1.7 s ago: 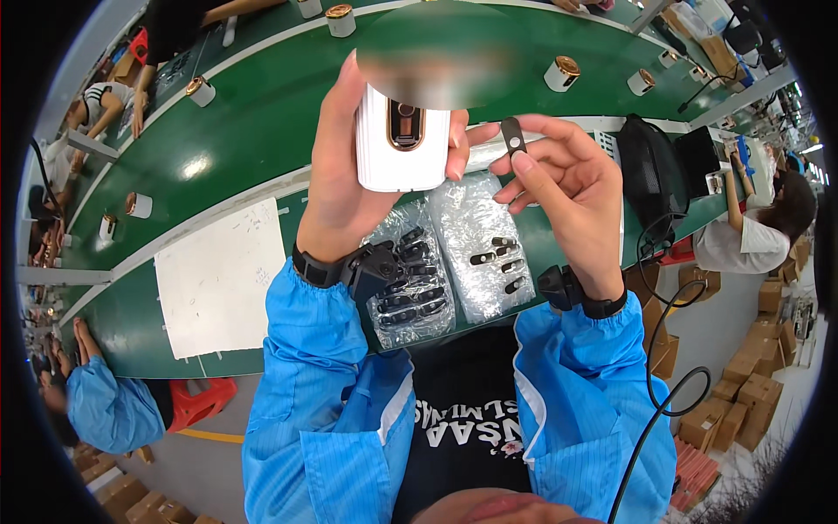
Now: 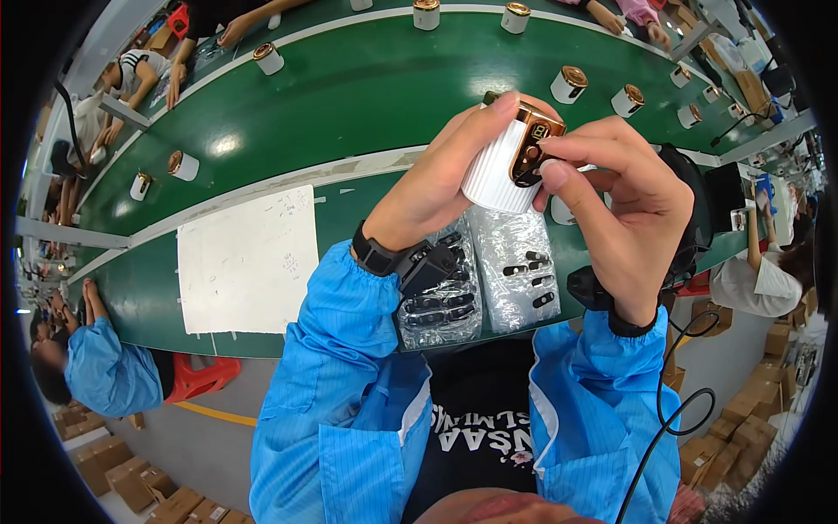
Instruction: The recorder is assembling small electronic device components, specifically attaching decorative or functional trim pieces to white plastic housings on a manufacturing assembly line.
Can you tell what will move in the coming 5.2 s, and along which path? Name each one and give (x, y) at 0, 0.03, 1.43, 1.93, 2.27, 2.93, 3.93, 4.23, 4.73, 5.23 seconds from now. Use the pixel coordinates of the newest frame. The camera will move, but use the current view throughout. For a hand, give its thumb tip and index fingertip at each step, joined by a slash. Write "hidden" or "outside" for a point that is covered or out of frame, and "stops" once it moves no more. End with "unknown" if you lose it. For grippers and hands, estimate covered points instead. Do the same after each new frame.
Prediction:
white housing with gold top: (510, 156) (510, 157) (510, 169) (513, 168) (523, 173) (511, 125) (499, 118) (520, 115) (568, 110) (568, 110)
white housing with gold top: hidden hidden hidden hidden hidden hidden (442, 162) (476, 147) (522, 170) (507, 141)
black oval trim piece: (529, 162) (528, 162) (533, 179) (534, 174) (536, 171) (528, 128) hidden hidden (558, 104) (558, 104)
right hand: (551, 171)/(547, 138) (551, 171)/(548, 138) (544, 179)/(548, 149) (546, 172)/(547, 136) (549, 148)/(545, 102) (527, 111)/(508, 79) (507, 111)/(506, 87) (546, 308)/(543, 297) (569, 256)/(572, 244) (529, 181)/(532, 150)

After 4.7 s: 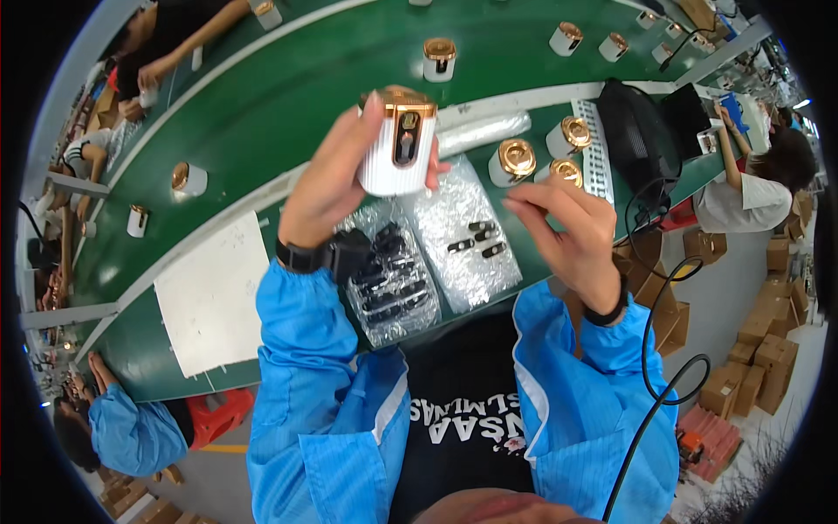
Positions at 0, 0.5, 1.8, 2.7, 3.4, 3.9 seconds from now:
white housing with gold top: (397, 144) (366, 122) (347, 113) (375, 125) (397, 126) (399, 124)
black oval trim piece: (492, 250) (492, 250) (492, 250) (499, 249) (467, 140) (478, 135)
left hand: (358, 84)/(435, 115) (280, 75)/(405, 70) (262, 63)/(369, 54) (323, 57)/(418, 71) (328, 72)/(440, 76) (340, 67)/(439, 80)
right hand: (511, 218)/(508, 205) (437, 150)/(430, 117) (529, 213)/(523, 203) (510, 256)/(509, 244) (475, 162)/(478, 124) (492, 130)/(484, 105)

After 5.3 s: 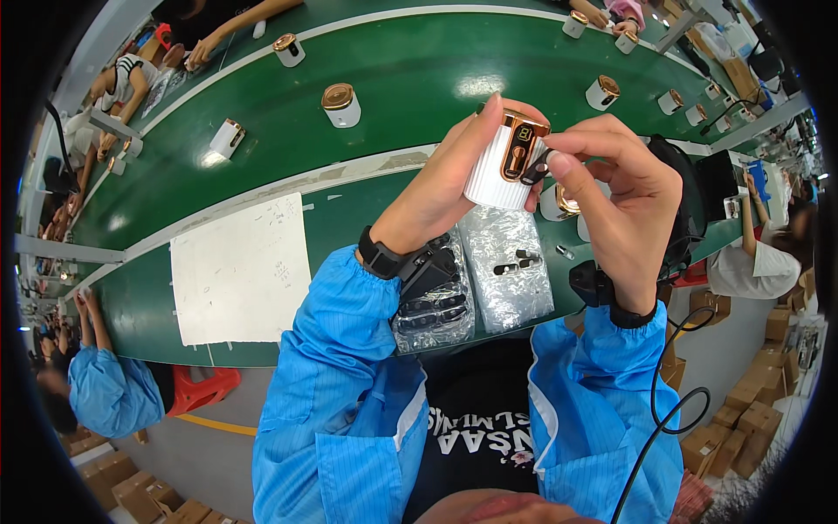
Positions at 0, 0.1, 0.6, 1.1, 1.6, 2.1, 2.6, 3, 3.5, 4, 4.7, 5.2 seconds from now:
white housing with gold top: (505, 160) (504, 159) (508, 162) (527, 151) (489, 117) (508, 93) (617, 98) stops
white housing with gold top: (340, 105) (340, 105) (340, 105) (340, 105) (340, 105) (340, 105) (438, 106) (442, 91) (466, 62) (437, 63) (447, 81) (458, 102)
black oval trim piece: (537, 168) (530, 165) (522, 160) (552, 152) (499, 126) (524, 112) (548, 98) (548, 98) (548, 98) (548, 98) hidden hidden
black oval trim piece: (505, 269) (505, 269) (505, 269) (505, 269) (505, 269) (505, 269) (508, 266) (504, 270) (505, 272) (523, 204) (502, 116) (489, 106)
left hand: (474, 84)/(548, 122) (474, 82)/(547, 119) (490, 93)/(549, 123) (535, 138)/(544, 109) (492, 144)/(477, 94) (410, 111)/(379, 74) (418, 98)/(414, 69) (434, 92)/(397, 72) (403, 68)/(410, 51) (406, 58)/(440, 55) (449, 65)/(466, 42) (467, 74)/(478, 48)
right hand: (552, 158)/(548, 138) (548, 160)/(542, 139) (538, 157)/(533, 133) (551, 144)/(526, 107) (504, 102)/(491, 68) (501, 94)/(492, 61) (514, 276)/(515, 264) (521, 277)/(517, 268) (524, 280)/(515, 270) (526, 223)/(517, 199) (516, 103)/(518, 82) (505, 99)/(507, 79)

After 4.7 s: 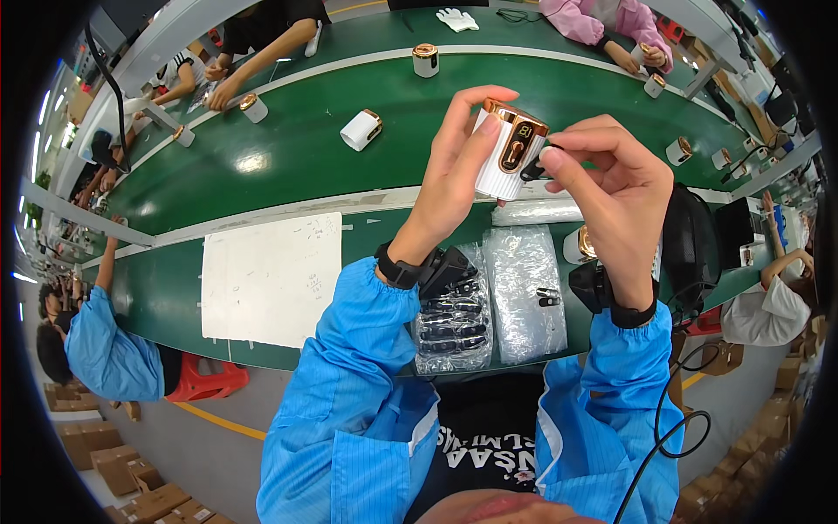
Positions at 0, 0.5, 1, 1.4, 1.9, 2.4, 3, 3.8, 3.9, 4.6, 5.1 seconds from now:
white housing with gold top: (507, 151) (509, 158) (525, 167) (529, 156) (519, 153) (509, 123) (541, 137) stops
white housing with gold top: (361, 130) (361, 130) (361, 130) (361, 130) (361, 130) (361, 130) (445, 129) (575, 188) (597, 206) (606, 221) (609, 226)
black oval trim piece: (536, 166) (525, 156) (535, 168) (545, 159) (533, 155) (512, 128) hidden hidden hidden hidden hidden
black oval trim piece: (547, 292) (547, 292) (547, 292) (547, 292) (547, 292) (547, 292) (551, 289) (556, 294) (570, 295) (597, 228) (608, 235)
left hand: (495, 116)/(510, 95) (509, 126)/(520, 101) (524, 140)/(517, 90) (540, 163)/(523, 90) (535, 167)/(518, 98) (484, 141)/(462, 102) (448, 121)/(432, 113) (512, 141)/(542, 124) (536, 157)/(555, 140) (517, 148)/(575, 150) (516, 145)/(569, 148)
right hand: (548, 155)/(552, 137) (540, 151)/(543, 134) (538, 153)/(534, 115) (545, 147)/(533, 113) (542, 136)/(529, 107) (508, 120)/(501, 92) (554, 296)/(553, 283) (550, 297)/(557, 288) (556, 292)/(563, 284) (577, 232)/(580, 203) (594, 220)/(593, 193)

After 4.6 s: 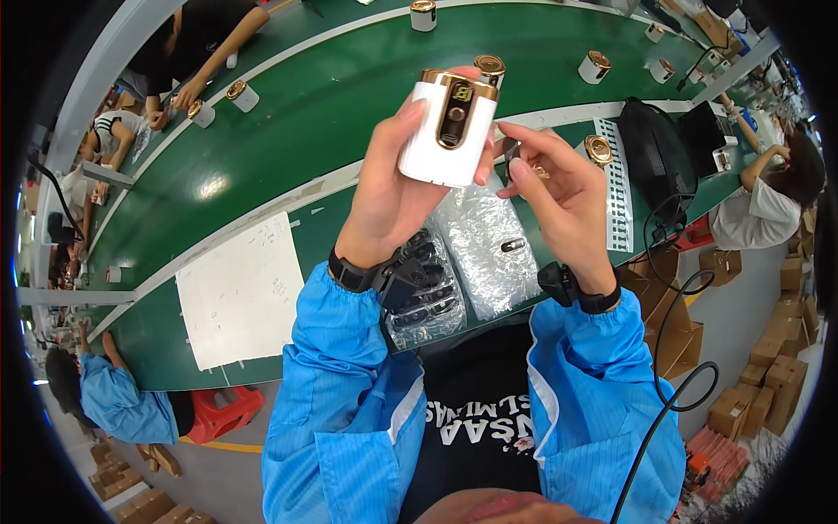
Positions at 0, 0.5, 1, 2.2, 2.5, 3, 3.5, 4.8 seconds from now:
white housing with gold top: (448, 128) (440, 131) (412, 129) (416, 126) (425, 129) (438, 110) (421, 101) (512, 79)
black oval trim piece: (511, 152) (510, 153) (481, 137) (442, 122) (452, 127) (463, 106) (442, 108) (516, 87)
left hand: (405, 93)/(480, 78) (407, 91)/(476, 79) (416, 94)/(471, 76) (427, 90)/(470, 73) (433, 90)/(467, 65) (475, 125)/(451, 62) (447, 118)/(415, 65) (499, 192)/(529, 159)
right hand: (511, 166)/(506, 134) (519, 147)/(513, 118) (509, 131)/(497, 104) (485, 119)/(473, 92) (487, 112)/(478, 73) (486, 91)/(458, 61) (448, 87)/(419, 57) (519, 249)/(519, 239)

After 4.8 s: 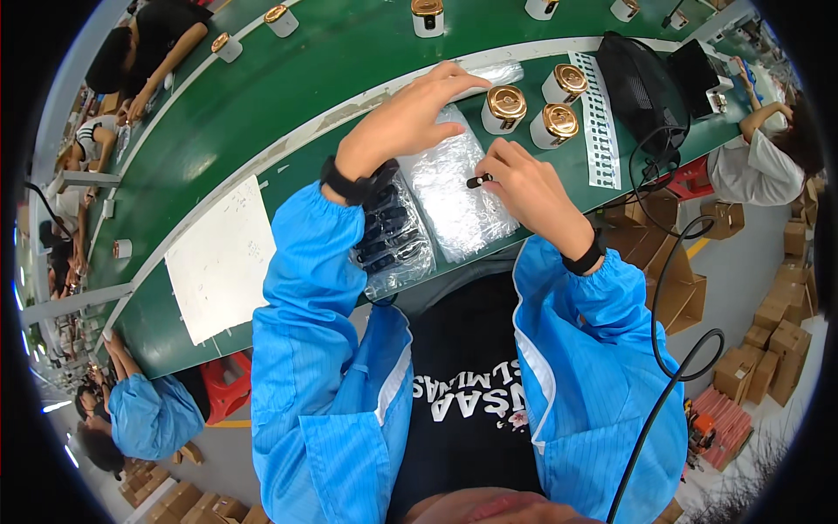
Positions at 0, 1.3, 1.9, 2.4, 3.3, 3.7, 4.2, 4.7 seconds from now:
white housing with gold top: (503, 110) (401, 82) (391, 80) (395, 82) (392, 81) (398, 83) (406, 45) (380, 41)
black oval trim piece: (479, 181) (447, 54) (446, 60) (341, 40) (231, 73) (307, 66) (366, 27) (378, 30)
left hand: (461, 125)/(489, 87) (347, 37)/(455, 35) (331, 37)/(450, 32) (322, 34)/(451, 31) (342, 30)/(434, 25) (357, 34)/(442, 45) (410, 41)/(433, 31) (395, 39)/(390, 19)
right hand: (491, 184)/(489, 173) (491, 98)/(491, 67) (507, 83)/(515, 55) (490, 57)/(492, 28) (417, 53)/(405, 27) (421, 51)/(397, 13) (427, 36)/(402, 4) (390, 11)/outside

